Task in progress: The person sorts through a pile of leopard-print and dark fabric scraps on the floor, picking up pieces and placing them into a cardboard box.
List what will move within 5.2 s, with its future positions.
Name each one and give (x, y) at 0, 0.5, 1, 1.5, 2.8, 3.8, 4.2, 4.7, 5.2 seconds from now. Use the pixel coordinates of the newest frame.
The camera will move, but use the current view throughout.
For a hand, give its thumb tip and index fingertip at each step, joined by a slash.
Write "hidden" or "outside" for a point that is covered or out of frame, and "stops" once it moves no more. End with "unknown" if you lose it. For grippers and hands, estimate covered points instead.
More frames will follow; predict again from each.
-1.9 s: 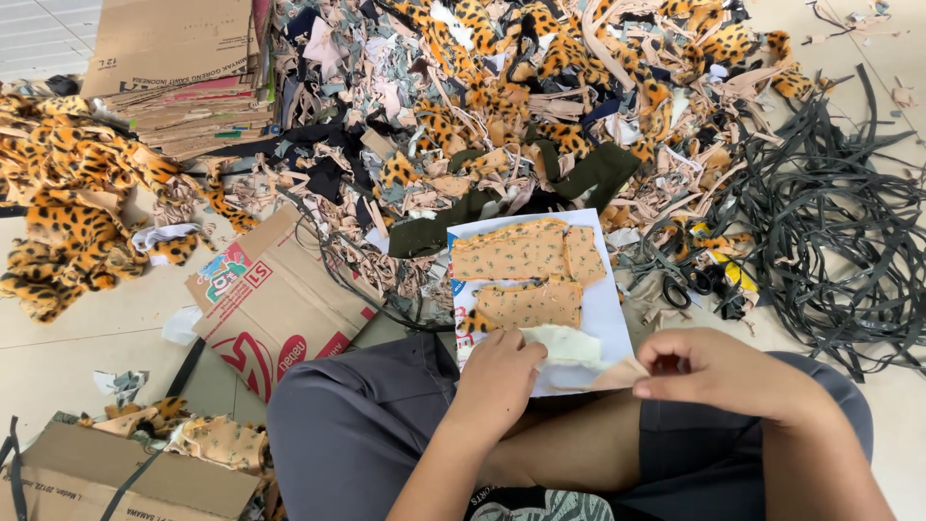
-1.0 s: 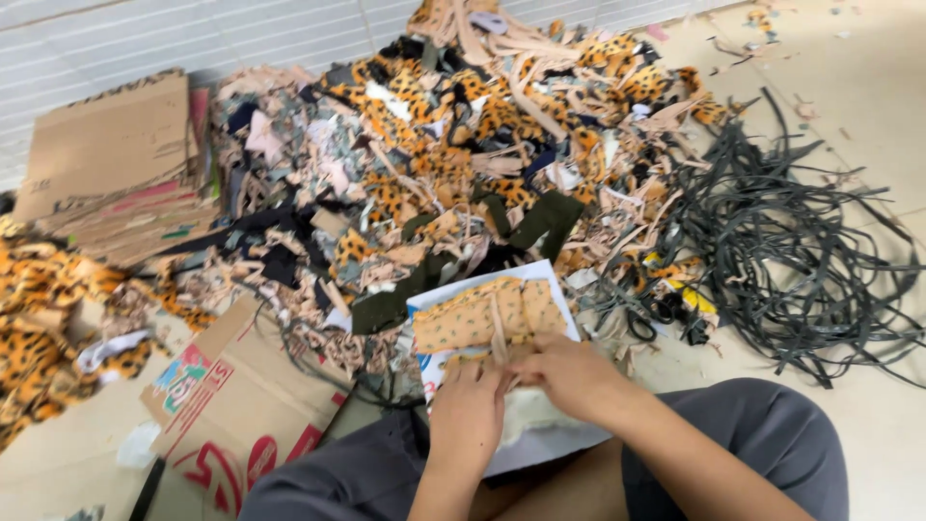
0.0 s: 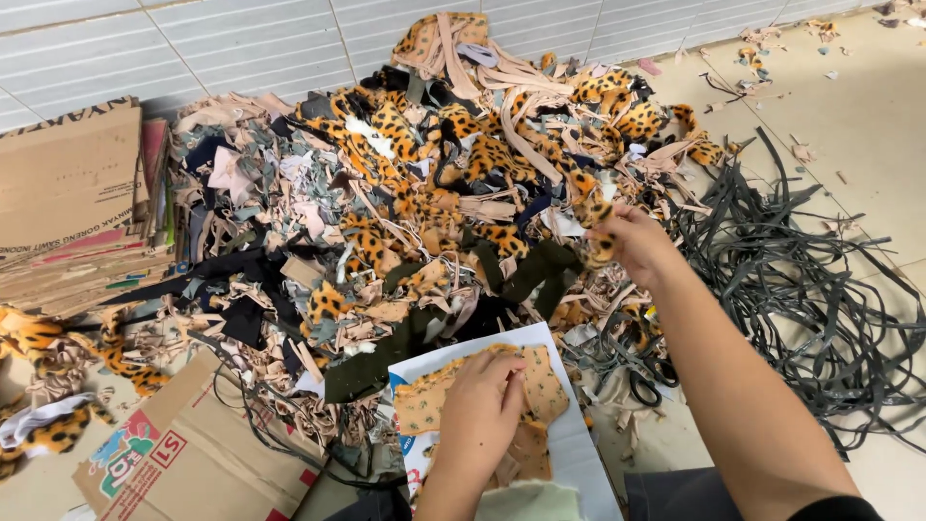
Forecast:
long leopard-print strip: (590, 214) (535, 362) (535, 408) (535, 430) (569, 458) (575, 466) stops
wide tan spotted scrap: hidden hidden hidden hidden hidden (498, 247) (498, 247) (482, 248) (510, 196)
left hand: (517, 375)/(523, 365) (526, 358)/(530, 353) (529, 409)/(530, 393) (485, 445)/(488, 434) (535, 375)/(536, 365) (518, 404)/(517, 393) (487, 363)/(485, 360) (461, 335)/(464, 334) (469, 338)/(468, 335)
right hand: (595, 230)/(597, 219) (562, 400)/(546, 381) (540, 413)/(511, 381) (586, 391)/(569, 402) (592, 503)/(595, 510) (548, 404)/(533, 383) (485, 300)/(465, 299) (485, 272)/(481, 237) (521, 186)/(523, 174)

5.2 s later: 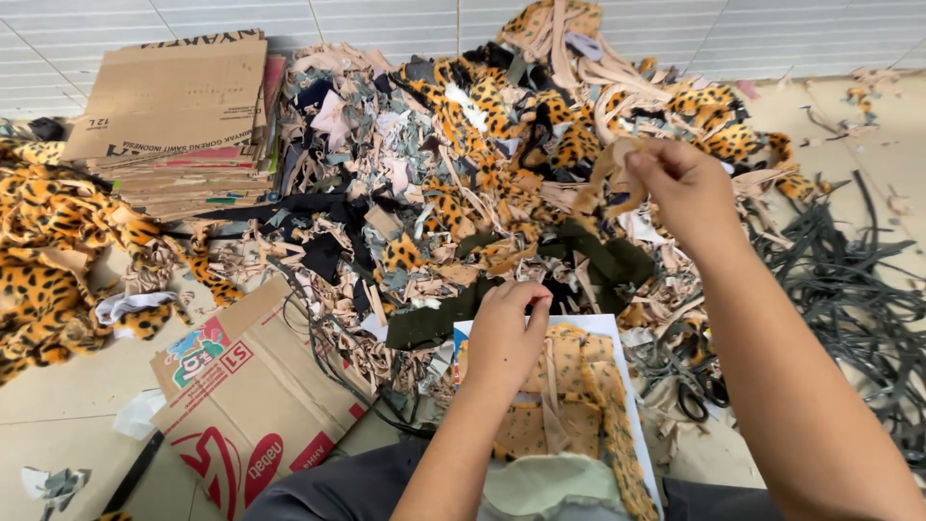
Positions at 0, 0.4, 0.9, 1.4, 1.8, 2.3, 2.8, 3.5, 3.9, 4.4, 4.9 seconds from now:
wide tan spotted scrap: (613, 177) (637, 260) (619, 345) (661, 353) (633, 362) (558, 364) (561, 365) (549, 366) (549, 366) (549, 366) hidden
small tan spotted scrap: (506, 253) (506, 253) (506, 253) (506, 253) (506, 253) (506, 253) (506, 253) (506, 253) (476, 263) (575, 266) (561, 384)
left hand: (549, 303)/(547, 300) (618, 289)/(596, 262) (612, 327)/(610, 333) (641, 339)/(620, 304) (602, 387)/(592, 337) (513, 358)/(501, 344) (497, 334)/(493, 329) (494, 328)/(488, 325) (462, 317)/(461, 316) (558, 322)/(518, 271) (498, 365)/(519, 344)
right hand: (633, 167)/(635, 156) (651, 252)/(622, 249) (629, 353)/(617, 332) (629, 362)/(630, 299) (645, 329)/(654, 316) (606, 342)/(607, 330) (610, 349)/(605, 338) (564, 302)/(558, 296) (504, 271)/(497, 264) (579, 251)/(580, 202) (602, 367)/(578, 364)

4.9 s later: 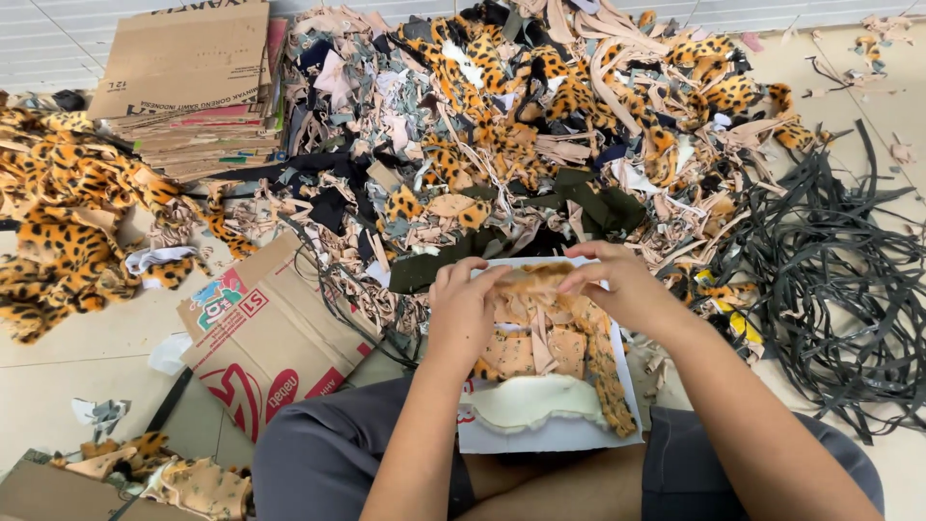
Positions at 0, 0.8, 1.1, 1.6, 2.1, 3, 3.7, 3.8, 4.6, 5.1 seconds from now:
orange leopard-print scrap: (456, 208) (458, 205) (441, 190) (591, 127) (689, 207) (578, 288) (544, 343) (544, 345) (540, 335) (539, 333)
left hand: (489, 293)/(508, 273) (461, 257)/(474, 249) (432, 243)/(431, 226) (575, 209)/(511, 186) (662, 279)/(669, 244) (558, 317)/(555, 273) (488, 335)/(479, 333) (487, 344)/(476, 341) (479, 317)/(465, 310) (483, 326)/(463, 320)
right hand: (585, 292)/(562, 289) (489, 221)/(473, 211) (456, 202)/(458, 188) (636, 139)/(631, 117) (715, 137)/(709, 136) (601, 257)/(597, 252) (582, 321)/(587, 316) (582, 322)/(585, 319) (573, 342)/(562, 318) (581, 332)/(574, 328)

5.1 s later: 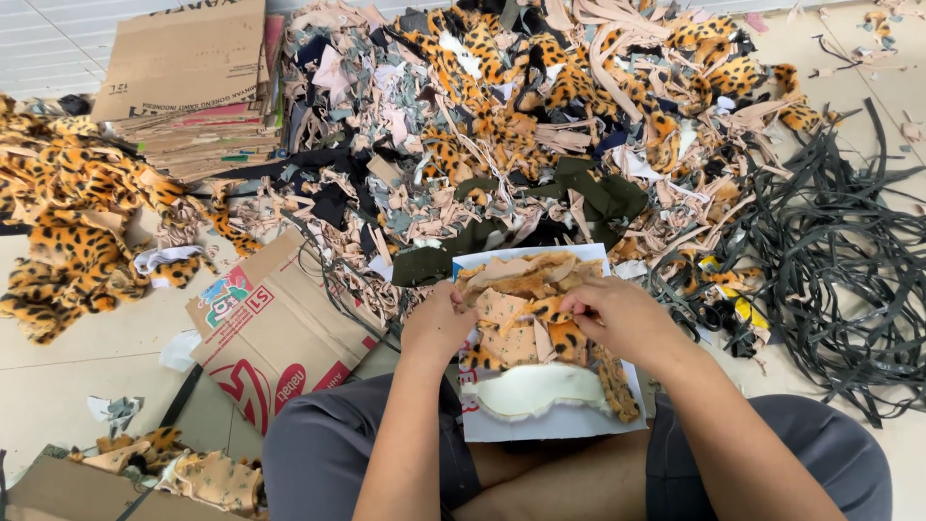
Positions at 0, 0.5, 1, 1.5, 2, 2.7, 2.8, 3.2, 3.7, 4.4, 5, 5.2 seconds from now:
orange leopard-print scrap: (538, 321) (539, 323) (542, 323) (564, 316) stops
dark green fabric strip: (438, 256) (438, 256) (438, 256) (438, 256) (470, 248) (535, 171) (551, 170) (618, 153) (540, 206) (602, 254) (555, 353) (557, 354)
tangle of white string: hidden hidden hidden hidden hidden hidden hidden (704, 20) (558, 275) (547, 288) (537, 298) (537, 298)
left hand: (482, 315)/(463, 310) (486, 309)/(468, 308) (483, 312)/(467, 314) (498, 273)/(491, 271) (457, 253)/(457, 254) (488, 250)/(491, 253) (496, 250)/(499, 251) (557, 231)/(570, 218) (506, 226)/(525, 190) (545, 309)/(539, 279) (479, 323)/(480, 312) (482, 331)/(483, 323)
right hand: (580, 319)/(573, 315) (579, 323)/(572, 313) (583, 319)/(572, 313) (569, 268)/(563, 263) (489, 226)/(518, 197) (588, 94)/(579, 100) (621, 70)/(629, 97) (744, 68)/(745, 73) (590, 292)/(578, 272) (653, 227)/(665, 215) (627, 338)/(643, 324) (626, 343)/(641, 330)

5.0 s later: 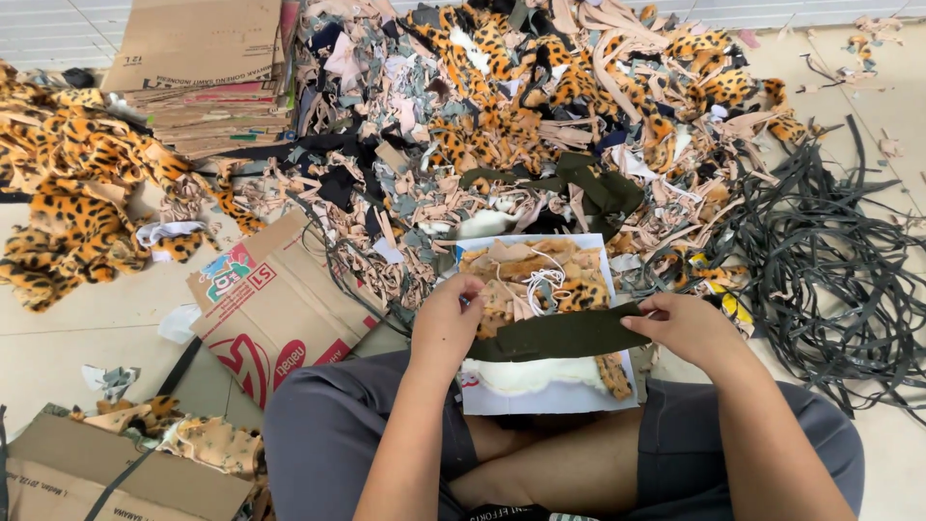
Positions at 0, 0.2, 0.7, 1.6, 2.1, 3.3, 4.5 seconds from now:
rounded white fleece piece: (485, 224) (485, 224) (485, 224) (485, 224) (490, 223) (504, 147) (562, 300)
left hand: (485, 303)/(486, 293) (489, 310)/(489, 303) (479, 315)/(481, 312) (539, 279)/(540, 276) (478, 211)/(481, 212) (498, 135)/(502, 126) (524, 313)/(516, 291)
right hand: (626, 321)/(641, 311) (625, 326)/(638, 316) (632, 316)/(646, 326) (586, 267)/(582, 263) (503, 222)/(506, 214) (524, 167)/(517, 158) (642, 300)/(638, 293)

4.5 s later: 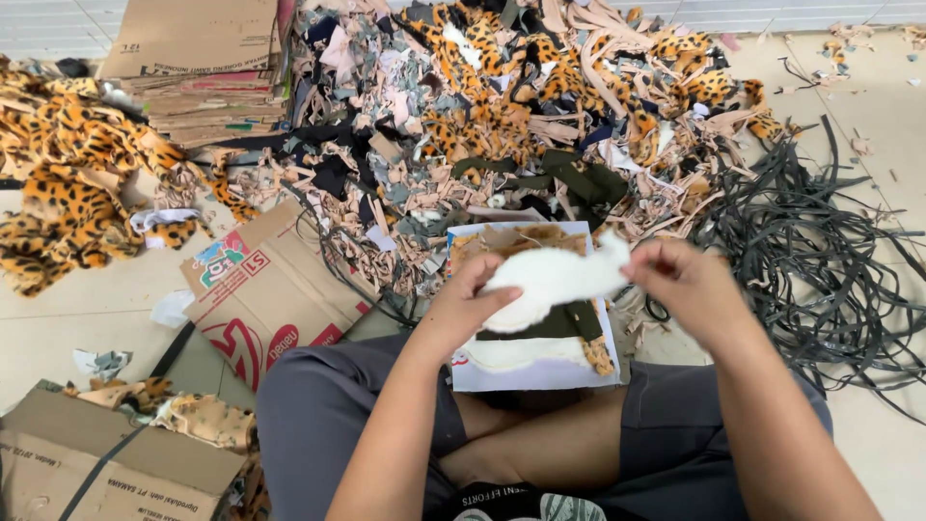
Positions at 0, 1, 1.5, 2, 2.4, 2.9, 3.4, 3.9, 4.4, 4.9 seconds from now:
rounded white fleece piece: (553, 281) (540, 352) (547, 351) (547, 352) (533, 352) stops
pale pink fabric scrap: (506, 214) (506, 214) (506, 214) (506, 214) (506, 214) (506, 214) (506, 214) (496, 209) (495, 142) (584, 71)
left hand: (517, 292)/(509, 272) (479, 348)/(481, 345) (501, 362)/(497, 346) (518, 351)/(507, 351) (520, 298)/(513, 299) (454, 197)/(457, 200) (441, 204)/(447, 208) (453, 211)/(457, 215) (460, 186)/(459, 185) (516, 176)/(503, 143)
right hand: (629, 279)/(626, 272) (604, 356)/(606, 355) (602, 348)/(604, 333) (584, 350)/(578, 349) (555, 285)/(555, 280) (491, 195)/(486, 191) (476, 159)/(466, 153) (498, 219)/(494, 201) (502, 146)/(510, 148) (602, 69)/(604, 79)

